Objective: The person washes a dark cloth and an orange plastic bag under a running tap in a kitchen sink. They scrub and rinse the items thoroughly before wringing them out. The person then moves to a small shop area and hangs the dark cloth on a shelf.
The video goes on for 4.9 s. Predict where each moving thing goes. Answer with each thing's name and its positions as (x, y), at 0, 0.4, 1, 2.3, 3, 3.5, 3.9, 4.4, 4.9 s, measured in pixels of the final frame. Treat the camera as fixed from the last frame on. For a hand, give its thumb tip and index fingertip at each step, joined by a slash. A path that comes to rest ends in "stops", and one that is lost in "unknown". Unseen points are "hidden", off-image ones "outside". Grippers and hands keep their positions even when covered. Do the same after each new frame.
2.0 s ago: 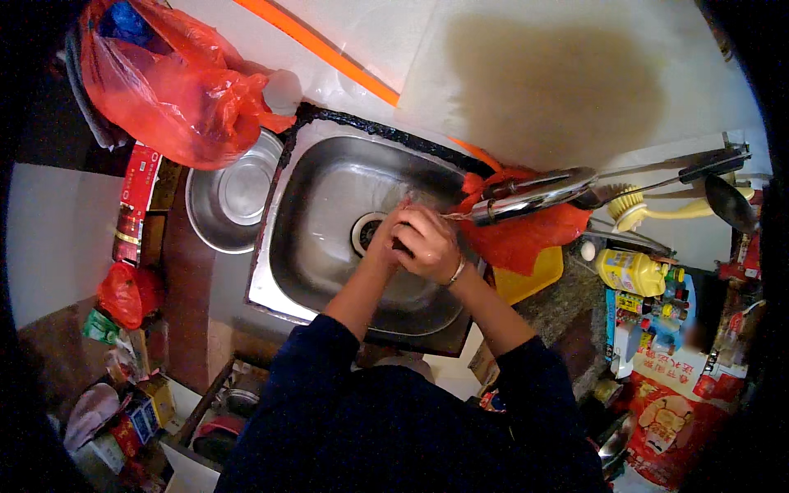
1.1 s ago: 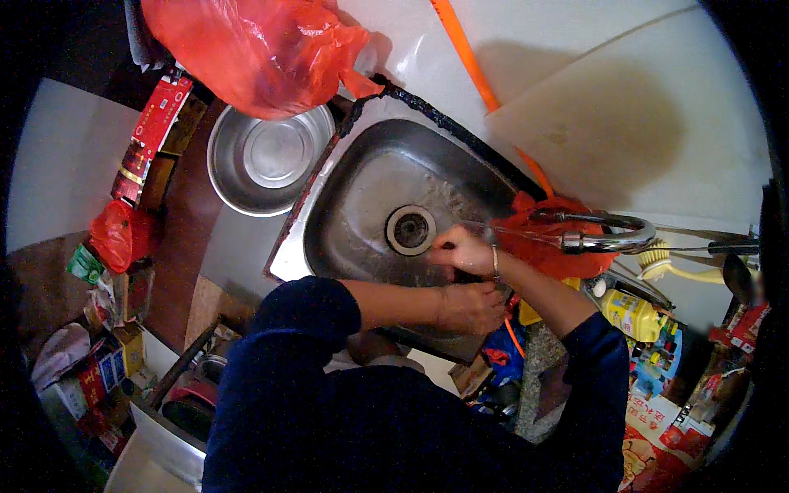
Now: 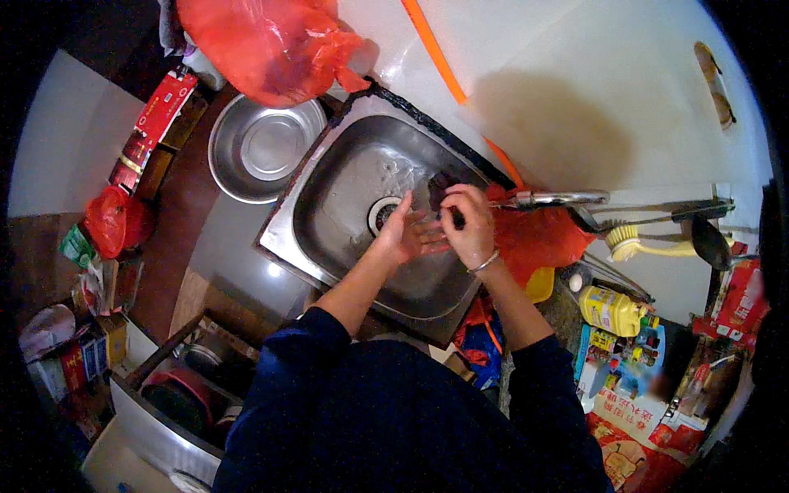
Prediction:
dark brown cloth: (445, 197) (428, 215) (438, 222) (430, 211) (421, 215) (420, 217) (429, 220) (433, 228) (418, 223)
left hand: (416, 193)/(431, 207) (432, 215)/(437, 198) (412, 203)/(438, 213) (405, 193)/(417, 199) (416, 186)/(431, 196) (418, 192)/(428, 202) (428, 199)/(436, 207) (431, 206)/(439, 213) (417, 208)/(428, 208)
right hand: (446, 211)/(450, 205) (460, 190)/(460, 184) (456, 182)/(457, 177) (453, 188)/(456, 184) (429, 214)/(432, 210) (441, 197)/(445, 198) (450, 185)/(455, 189) (450, 193)/(453, 200) (431, 186)/(432, 194)

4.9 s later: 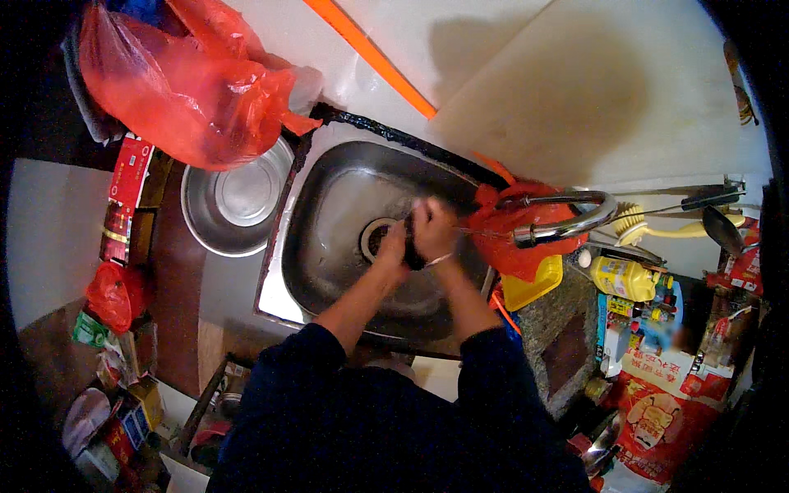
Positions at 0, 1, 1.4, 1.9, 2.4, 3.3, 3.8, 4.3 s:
dark brown cloth: (413, 242) (394, 235) (428, 232) (430, 239) (416, 239) (430, 238) (438, 214) (426, 228)
left hand: (409, 224)/(420, 221) (388, 214)/(400, 210) (415, 216)/(419, 213) (418, 219)/(427, 219) (410, 218)/(423, 215) (416, 210)/(430, 217) (410, 235)/(437, 251) (435, 210)/(442, 222)
right hand: (419, 203)/(421, 210) (416, 253)/(415, 241) (439, 199)/(442, 196) (436, 203)/(440, 196) (418, 209)/(422, 210) (436, 198)/(437, 201) (440, 211)/(454, 193) (471, 266)/(474, 252)

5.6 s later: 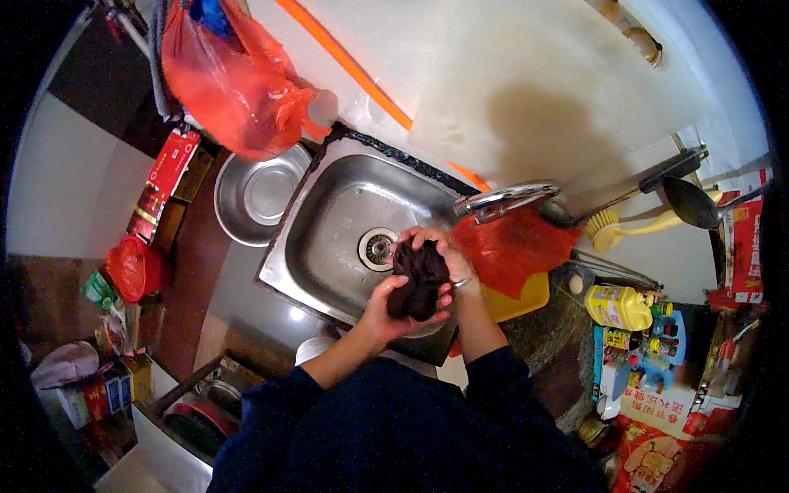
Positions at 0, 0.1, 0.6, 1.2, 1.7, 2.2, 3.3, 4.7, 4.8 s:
dark brown cloth: (418, 279) (418, 286) (403, 257) (389, 228) (388, 207) (374, 229) (95, 321) (95, 423) (100, 433)
left hand: (409, 271)/(438, 272) (409, 272)/(437, 275) (424, 260)/(417, 261) (411, 239)/(404, 234) (410, 222)/(396, 202) (368, 240)/(381, 237) (97, 323)/(112, 299) unknown
right hand: (449, 244)/(415, 247) (422, 242)/(416, 249) (382, 215)/(386, 212) (373, 175)/(378, 176) (373, 171)/(383, 167) (405, 221)/(406, 207) (94, 324)/(86, 311) (92, 428)/(98, 436) (97, 439)/(102, 444)

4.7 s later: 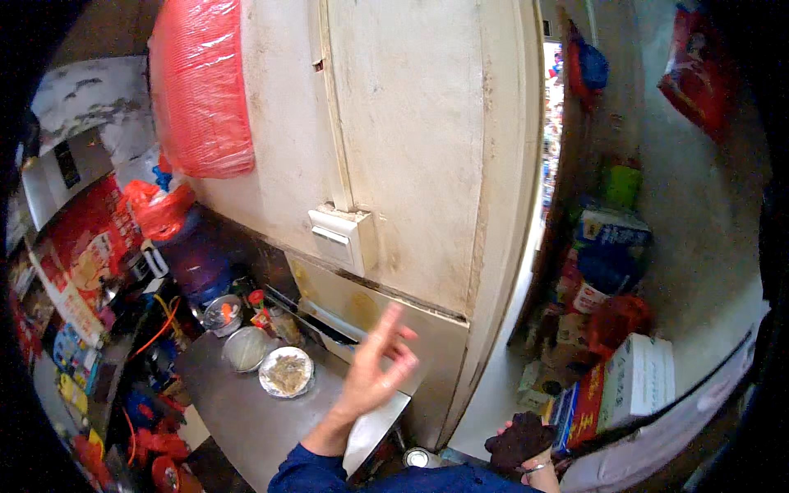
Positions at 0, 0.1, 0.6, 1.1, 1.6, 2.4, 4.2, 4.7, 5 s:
dark brown cloth: (519, 441) (522, 418) (532, 339) (531, 331) (486, 298) (467, 294) (456, 227) (489, 210) (502, 201)
left hand: (413, 358)/(398, 307) (376, 316)/(342, 265) (346, 294)/(306, 264) unknown
right hand: (542, 418)/(520, 417) (543, 393)/(522, 397) (536, 313)/(521, 323) (534, 311)/(522, 314) (487, 280)/(472, 291) (463, 298)/(459, 296) (467, 230)/(464, 236) (495, 221)/(490, 219) (511, 198)/(515, 193)

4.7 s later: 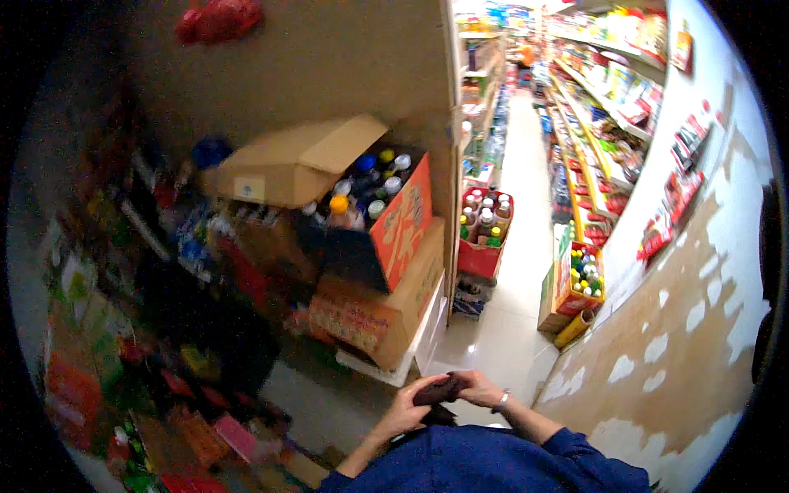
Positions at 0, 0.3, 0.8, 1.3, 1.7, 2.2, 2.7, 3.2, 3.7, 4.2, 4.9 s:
dark brown cloth: (439, 393) (476, 351) (488, 313) (517, 271) (545, 227) (513, 197) (506, 185) (440, 69) outside (401, 63) outside
left hand: (427, 408)/(445, 377) (438, 384)/(454, 356) (517, 330)/(517, 331) (533, 298)/(525, 302) (537, 241)/(534, 249) (526, 197)/(523, 204) (520, 197)/(491, 192) (439, 58)/(421, 40) outside (396, 45)/(384, 37) outside
right hand: (454, 396)/(444, 385) (500, 343)/(510, 322) (510, 298)/(508, 278) (545, 264)/(539, 261) (556, 219)/(550, 208) (519, 210)/(510, 200) (516, 175)/(505, 170) (515, 175)/(502, 163) (513, 187)/(501, 175) stops

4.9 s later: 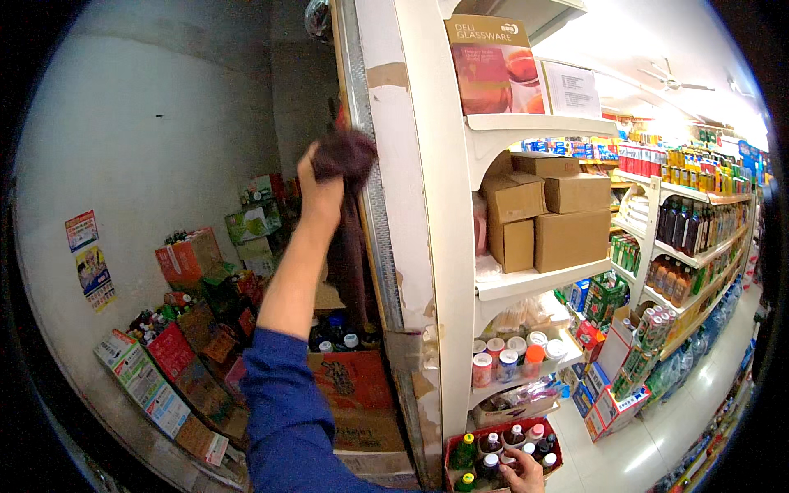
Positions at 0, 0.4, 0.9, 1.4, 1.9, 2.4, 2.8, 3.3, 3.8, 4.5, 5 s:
dark brown cloth: (346, 170) (364, 345) (422, 457) (531, 492) (580, 453) (640, 420) (687, 390) (726, 341) (751, 314) (752, 288) (754, 281)
left hand: (340, 157)/(341, 158) (361, 320)/(359, 306) (425, 433)/(436, 429) (547, 492)/(548, 485) (580, 458)/(583, 451) (631, 410)/(631, 413) (689, 370)/(691, 372) (721, 330)/(724, 332) (730, 321)/(729, 327) (746, 289)/(743, 293) (746, 279)/(746, 284)
right hand: (505, 469)/(512, 451) (490, 478)/(497, 461) (461, 485)/(483, 448) (563, 469)/(570, 461) (589, 452)/(589, 447) (659, 411)/(656, 406) (695, 395)/(681, 397) (735, 346)/(731, 346) (753, 309)/(752, 308) (756, 282)/(757, 283) (758, 274)/(759, 275)

